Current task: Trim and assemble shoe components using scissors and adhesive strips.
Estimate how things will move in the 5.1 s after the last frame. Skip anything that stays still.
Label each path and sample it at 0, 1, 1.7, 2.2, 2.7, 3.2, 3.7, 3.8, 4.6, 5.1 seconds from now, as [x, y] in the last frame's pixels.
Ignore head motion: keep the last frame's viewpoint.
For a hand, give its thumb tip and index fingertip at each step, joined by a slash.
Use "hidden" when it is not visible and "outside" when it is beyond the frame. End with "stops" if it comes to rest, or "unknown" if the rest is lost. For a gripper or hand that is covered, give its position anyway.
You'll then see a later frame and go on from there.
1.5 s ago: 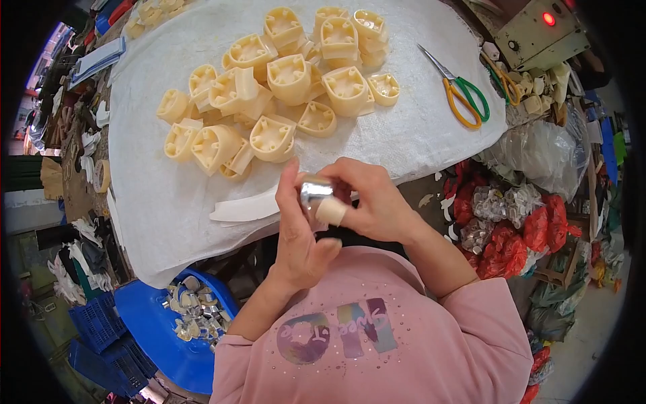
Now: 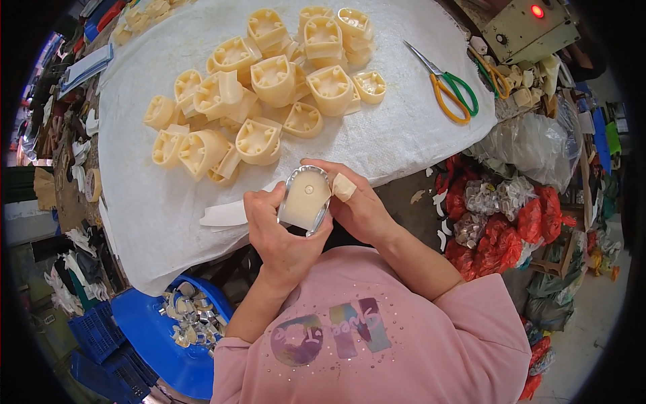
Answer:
silver-wrapped shoe heel: [305, 199] [312, 198] [312, 194] [318, 199] [319, 201] stops
left hand: [320, 210]/[287, 188] [317, 208]/[308, 176] [319, 208]/[303, 165] [320, 212]/[302, 171] [321, 215]/[307, 174] [322, 216]/[309, 176] [321, 215]/[308, 175] [322, 214]/[309, 173] [323, 218]/[308, 177] [322, 219]/[310, 179]
right hand: [332, 172]/[304, 163] [328, 184]/[315, 167] [328, 184]/[316, 162] [326, 173]/[312, 172] [326, 174]/[313, 174] [327, 170]/[309, 174] [325, 173]/[310, 175] [324, 170]/[311, 174] [321, 182]/[313, 181] [320, 181]/[311, 181]

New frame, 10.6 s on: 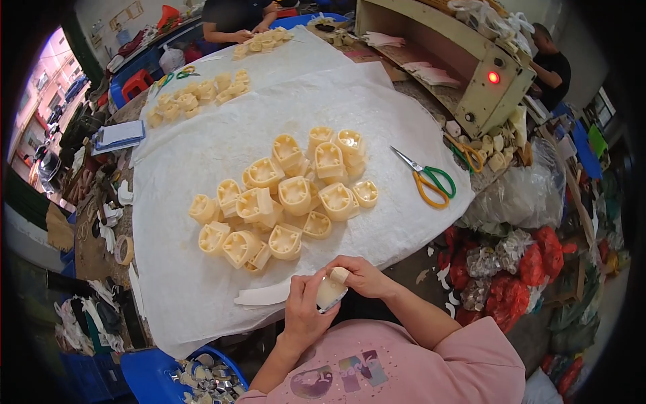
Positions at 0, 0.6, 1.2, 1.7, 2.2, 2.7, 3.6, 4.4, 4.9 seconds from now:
silver-wrapped shoe heel: [330, 291] [326, 283] [316, 287] [311, 282] [266, 288] [256, 286] [255, 299] [298, 288] [326, 275]
left hand: [335, 301]/[327, 271] [328, 296]/[316, 262] [323, 296]/[303, 268] [321, 289]/[298, 262] [271, 303]/[266, 274] [254, 300]/[250, 265] [249, 322]/[248, 270] [302, 309]/[288, 267] [340, 296]/[319, 259]
right hand: [332, 273]/[325, 272] [332, 261]/[322, 264] [325, 275]/[313, 262] [321, 276]/[310, 255] outside outside [304, 306]/[299, 296] [327, 286]/[324, 277] [452, 191]/[450, 177]

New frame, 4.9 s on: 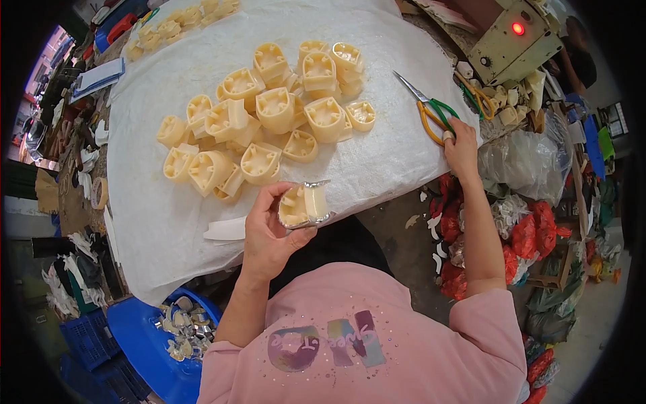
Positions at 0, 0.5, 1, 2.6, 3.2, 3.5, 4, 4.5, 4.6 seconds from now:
silver-wrapped shoe heel: [303, 205] [330, 202] [345, 191] [334, 193] [334, 192] [330, 195] [299, 200] [287, 204] [286, 204]
green and orange scissors: [428, 107] [429, 128] [408, 217] [408, 158] [439, 163] stops
left hand: [318, 233]/[297, 186] [336, 226]/[323, 184] [340, 211]/[342, 175] [333, 209]/[333, 175] [349, 215]/[323, 174] [346, 220]/[320, 176] [316, 219]/[284, 180] [302, 219]/[273, 187] [299, 222]/[269, 188]
right hand: [456, 130]/[455, 115] [444, 158]/[446, 122] [392, 240]/[399, 208] [393, 161]/[385, 133] [438, 157]/[432, 135] [434, 157]/[430, 134] stops

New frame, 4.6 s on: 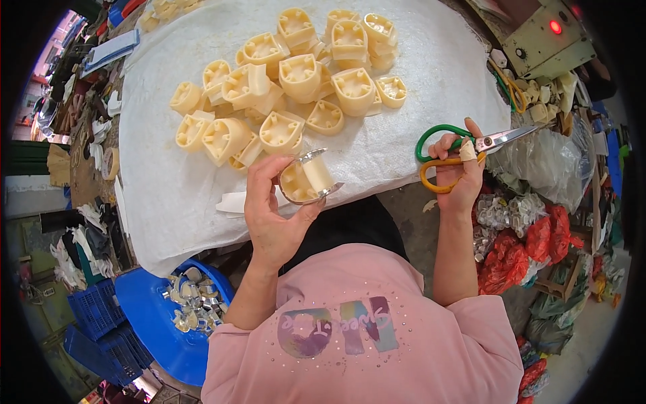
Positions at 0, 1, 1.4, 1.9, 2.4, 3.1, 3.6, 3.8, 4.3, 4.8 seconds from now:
silver-wrapped shoe heel: [308, 178] [364, 172] [360, 171] [360, 174] [366, 170] [272, 204] [183, 302] hidden hidden hidden
green and orange scissors: [470, 148] [465, 159] [470, 174] [462, 171] [477, 143] [456, 94] [460, 100] stops
white curved adhesive strip: [234, 203] [234, 203] [234, 203] [234, 203] [234, 203] [234, 203] [234, 203] [234, 203] [255, 196] [256, 197]
left hand: [321, 198]/[291, 160] [360, 193]/[360, 157] [356, 189]/[356, 155] [355, 190]/[356, 157] [359, 187]/[360, 153] [283, 221]/[254, 194] [193, 298]/[175, 308] [199, 307]/[180, 320] [247, 232]/[231, 221] [248, 229]/[238, 220]
right hand: [464, 145]/[465, 120] [458, 155]/[462, 125] [468, 178]/[464, 141] [441, 171]/[432, 138] [468, 137]/[466, 114] [455, 114]/[460, 94] [445, 106]/[445, 93] [405, 109]/[403, 100] [278, 202]/[264, 192] [284, 192]/[272, 190]

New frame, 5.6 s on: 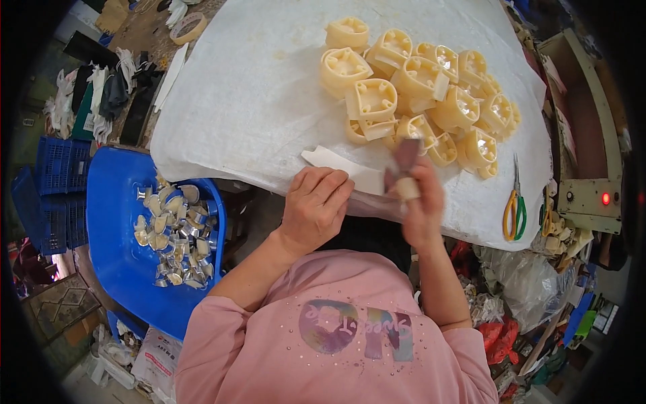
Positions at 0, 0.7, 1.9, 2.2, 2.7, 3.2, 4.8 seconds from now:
white curved adhesive strip: [405, 162] [406, 178] [405, 176] [426, 188] [455, 195] [459, 208] [390, 179]
cream plastic shoe heel: [477, 149] [477, 149] [482, 188] [467, 203] [470, 206] [485, 203] [425, 218]
left hand: [338, 195]/[349, 185] [395, 173]/[411, 164] [388, 167]/[409, 163] [415, 179]/[430, 175] [462, 191]/[470, 178] [468, 212]/[474, 194] [398, 183]/[422, 170]
right hand: [405, 184]/[408, 175] [445, 199]/[464, 177] [487, 207]/[499, 185] [476, 230]/[470, 198] [474, 218]/[482, 194] [489, 208]/[501, 192] [433, 213]/[459, 212]

